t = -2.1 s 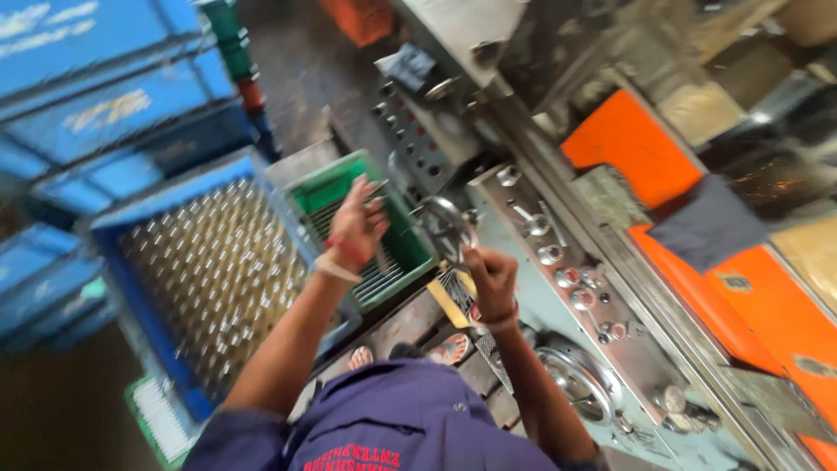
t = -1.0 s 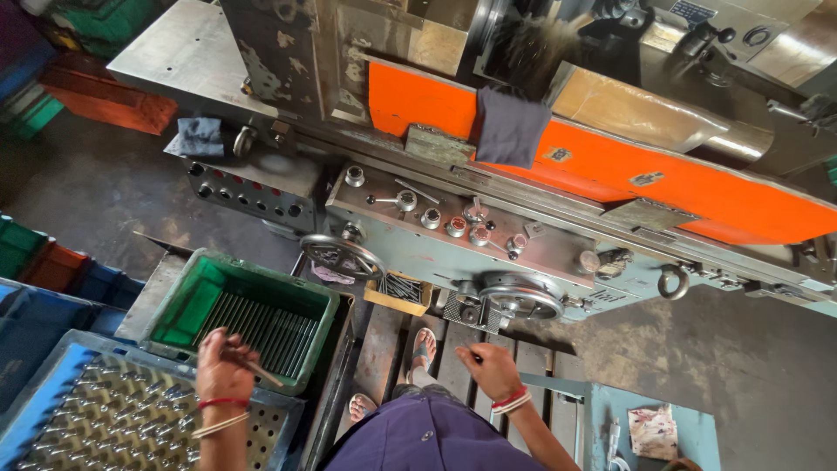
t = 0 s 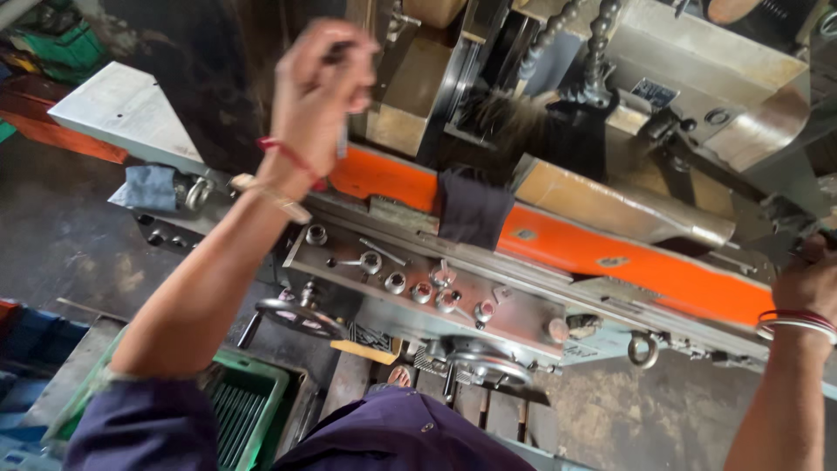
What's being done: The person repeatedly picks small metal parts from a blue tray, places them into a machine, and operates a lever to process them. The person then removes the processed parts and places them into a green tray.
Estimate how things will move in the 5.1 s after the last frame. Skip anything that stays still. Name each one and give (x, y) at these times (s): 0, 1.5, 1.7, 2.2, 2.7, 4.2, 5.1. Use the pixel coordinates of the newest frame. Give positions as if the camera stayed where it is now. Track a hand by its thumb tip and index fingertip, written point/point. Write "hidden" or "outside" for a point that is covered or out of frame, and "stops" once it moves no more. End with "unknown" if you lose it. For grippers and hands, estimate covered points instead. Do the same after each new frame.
slim steel rod: (343, 131) hidden hidden (531, 155) (525, 157) (526, 115) (528, 109)
small metal drive clamp: (337, 55) hidden hidden hidden hidden (499, 96) (497, 94)
small metal drive clamp: hidden hidden (496, 89) (498, 91) (500, 93) (481, 107) (482, 112)
left hand: (360, 50)/(369, 53) (531, 136)/(530, 140) (535, 95)/(533, 106) (528, 81)/(527, 96) (525, 79)/(528, 98) (501, 84)/(502, 90) (498, 86)/(504, 85)

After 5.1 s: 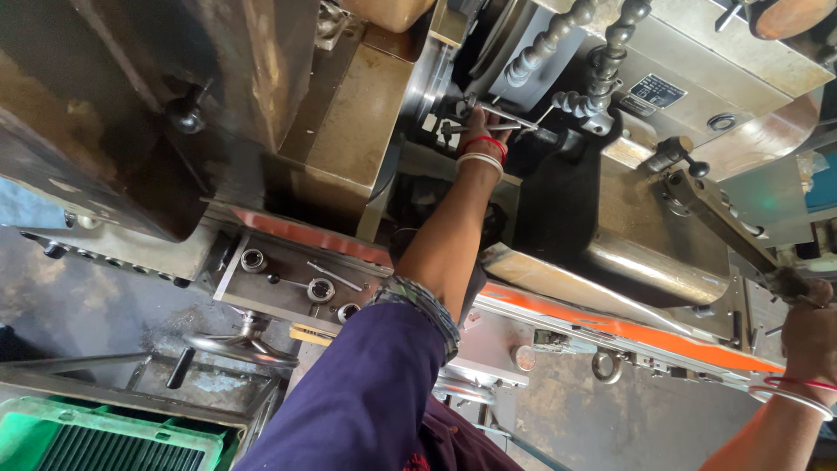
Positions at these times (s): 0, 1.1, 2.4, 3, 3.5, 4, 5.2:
long dark machine lever: (739, 237) hidden (720, 213) stops
slim steel rod: (506, 116) hidden (489, 147) hidden hidden hidden hidden
slim steel rod: (502, 127) hidden (93, 469) outside outside hidden hidden
small metal drive clamp: (451, 127) hidden (57, 414) outside outside hidden outside
thin hex key: hidden hidden (87, 413) (32, 466) outside hidden outside
left hand: (472, 94)/(479, 89) (534, 118)/(526, 91) (62, 385)/(73, 408) (5, 446)/outside outside outside outside
right hand: (820, 293)/(799, 317) (552, 351)/(542, 341) (103, 399)/(102, 427) (52, 461)/(55, 463) outside outside outside

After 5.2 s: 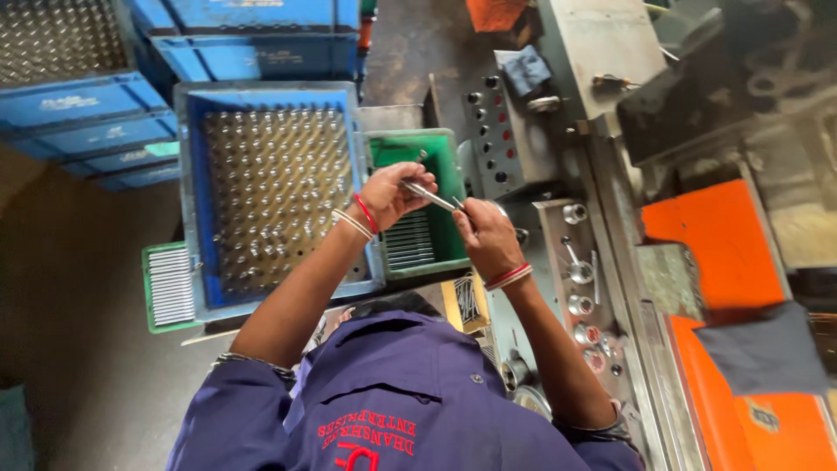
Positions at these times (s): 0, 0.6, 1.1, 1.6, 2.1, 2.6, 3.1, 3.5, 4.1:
slim steel rod: (430, 196) (487, 199) (440, 234) (471, 216) (437, 201) (411, 191) (811, 227) (801, 344) hidden
small metal drive clamp: (411, 177) (489, 197) (482, 179) (470, 185) (436, 145) (430, 162) hidden hidden hidden
thin hex key: (459, 203) (513, 226) (511, 207) (527, 253) (541, 294) hidden hidden hidden hidden
left hand: (413, 163)/(421, 170) (516, 192)/(499, 194) (508, 179)/(499, 196) (500, 185)/(480, 200) (436, 131)/(432, 144) (443, 151)/(444, 155) outside outside (833, 379)/(826, 378)
right hand: (458, 212)/(468, 218) (524, 236)/(518, 241) (522, 223)/(522, 212) (474, 233)/(492, 260) (532, 284)/(537, 315) (511, 469)/outside outside outside outside

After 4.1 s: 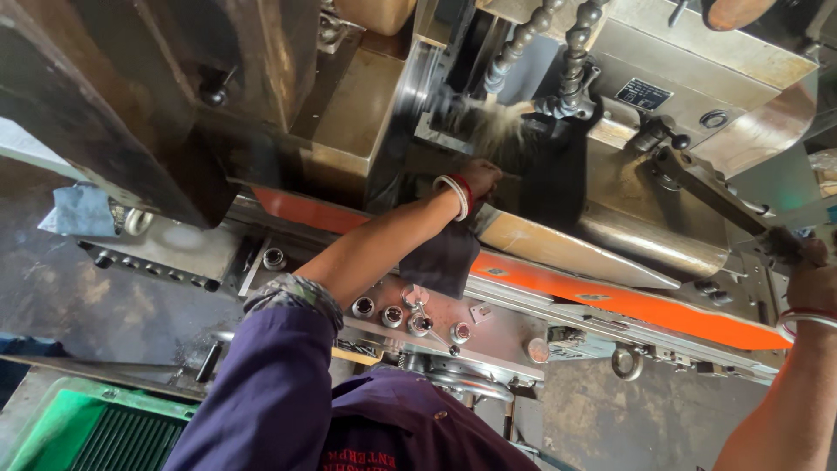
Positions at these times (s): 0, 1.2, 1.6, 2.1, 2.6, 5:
slim steel rod: hidden (499, 112) (506, 115) (507, 115) (509, 115) (500, 130)
slim steel rod: hidden hidden (504, 165) (498, 163) (496, 165) (494, 118)
left hand: (510, 165)/(509, 165) (504, 108)/(508, 124) (497, 84)/(500, 99) (498, 79)/(499, 95) (498, 86)/(499, 96) (476, 97)/(478, 95)
right hand: (815, 236)/(815, 259) (817, 245)/(810, 253) (828, 263)/(822, 296) stops

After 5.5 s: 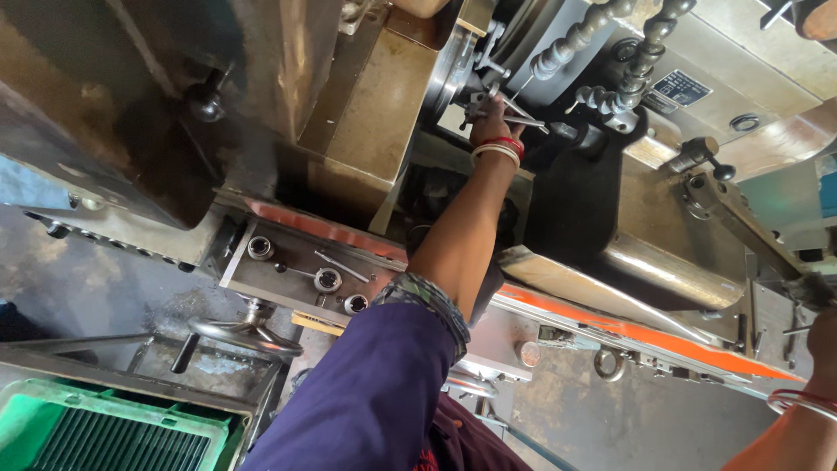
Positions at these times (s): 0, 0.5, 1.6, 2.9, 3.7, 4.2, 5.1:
slim steel rod: (519, 120) (520, 120) hidden outside hidden hidden hidden
slim steel rod: (523, 114) (527, 115) (488, 157) hidden hidden hidden hidden
small metal drive clamp: (473, 111) (475, 116) (401, 154) outside hidden hidden (107, 450)
small metal drive clamp: (492, 85) (490, 92) (434, 121) hidden hidden hidden hidden
thin hex key: hidden hidden hidden (52, 426) outside outside outside
left hand: (493, 86)/(494, 90) (490, 88)/(492, 87) (427, 176)/(385, 132) outside outside outside (73, 464)/(94, 461)
right hand: (813, 294)/(825, 311) (804, 303)/(814, 311) (307, 312)/(300, 285) (58, 455)/(75, 445) outside outside outside

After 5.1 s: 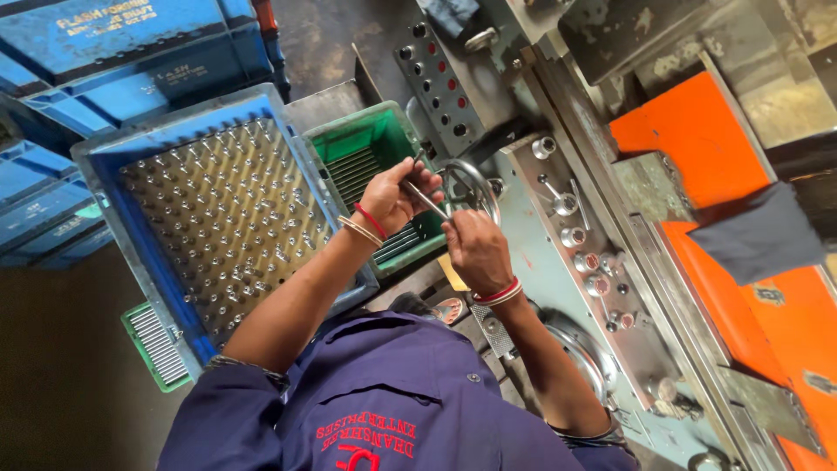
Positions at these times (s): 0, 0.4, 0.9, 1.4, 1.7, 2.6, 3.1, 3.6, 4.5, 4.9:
slim steel rod: (426, 200) (422, 206) (417, 214) (412, 222) (392, 224) (345, 229) (472, 223) (787, 154) hidden hidden
small metal drive clamp: (411, 173) (418, 187) (440, 180) (360, 179) (323, 178) (338, 195) (484, 186) hidden hidden hidden
thin hex key: (417, 207) (453, 212) (496, 185) hidden hidden hidden hidden hidden hidden hidden
left hand: (409, 159)/(418, 168) (446, 180)/(432, 189) (445, 185)/(436, 207) (426, 141)/(427, 157) (323, 160)/(330, 167) (345, 173)/(347, 176) (496, 170)/(498, 170) outside (834, 199)/(829, 206) (828, 217)/(819, 216)
right hand: (442, 225)/(453, 224) (459, 223)/(458, 226) (446, 227)/(451, 220) (479, 231)/(475, 252) (545, 349)/(536, 372) (522, 369)/(506, 388) (577, 376)/(563, 386) outside outside outside

